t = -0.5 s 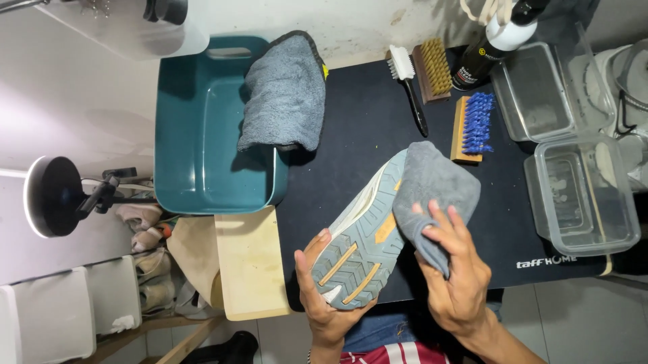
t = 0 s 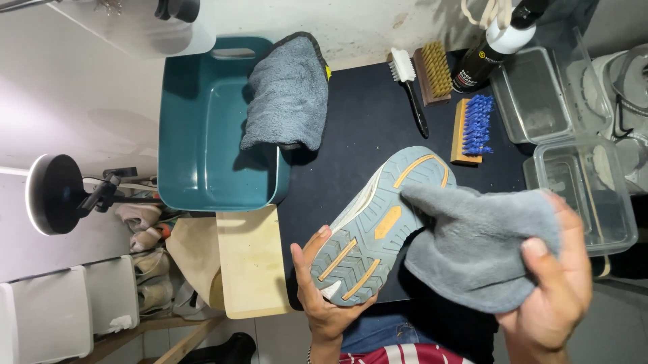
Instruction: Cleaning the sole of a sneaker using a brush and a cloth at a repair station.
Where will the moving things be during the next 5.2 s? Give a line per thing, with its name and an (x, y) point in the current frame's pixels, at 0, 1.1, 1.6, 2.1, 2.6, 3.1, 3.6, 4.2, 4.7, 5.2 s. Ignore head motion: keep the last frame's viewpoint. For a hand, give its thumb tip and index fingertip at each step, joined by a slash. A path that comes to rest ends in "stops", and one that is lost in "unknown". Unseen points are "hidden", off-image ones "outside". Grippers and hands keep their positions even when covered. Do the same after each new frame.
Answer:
gray sneaker with orange-striped sole: (383, 226) (376, 233) (394, 250) (403, 250) (385, 237) (375, 209) (389, 216) stops
small gray microfiber cloth: (481, 245) (411, 173) (471, 229) (434, 293) (418, 288) (399, 229) (419, 286) (400, 262) (450, 243) (417, 234)
left hand: (380, 280)/(292, 247) (386, 283)/(310, 237) (344, 295)/(334, 207) (325, 171)/(374, 121) (356, 107)/(406, 141) (353, 83)/(406, 116) (371, 91)/(419, 139) (358, 93)/(413, 140) (351, 92)/(414, 136) (364, 94)/(416, 139)
right hand: (537, 246)/(544, 195) (411, 218)/(404, 190) (503, 214)/(512, 177) (457, 281)/(468, 253) (440, 259)/(443, 241) (395, 216)/(399, 204) (421, 288)/(405, 279) (390, 283)/(357, 278) (447, 230)/(454, 212) (405, 248)/(396, 231)

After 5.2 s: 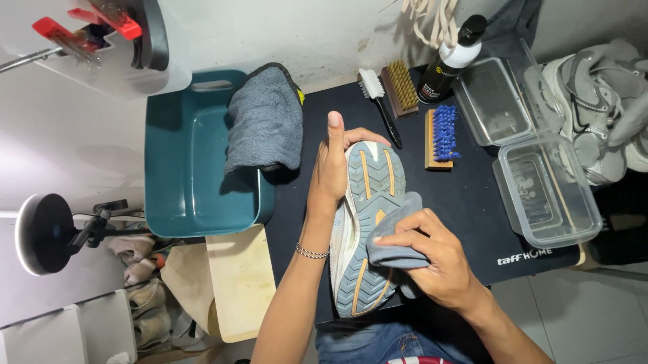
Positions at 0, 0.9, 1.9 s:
gray sneaker with orange-striped sole: (370, 224) (358, 238) (366, 235)
small gray microfiber cloth: (399, 241) (446, 203) (361, 120)
left hand: (333, 115)/(388, 151) (304, 119)/(378, 148) (309, 118)/(378, 145)
right hand: (388, 255)/(377, 240) (473, 172)/(467, 159) (427, 166)/(466, 136)

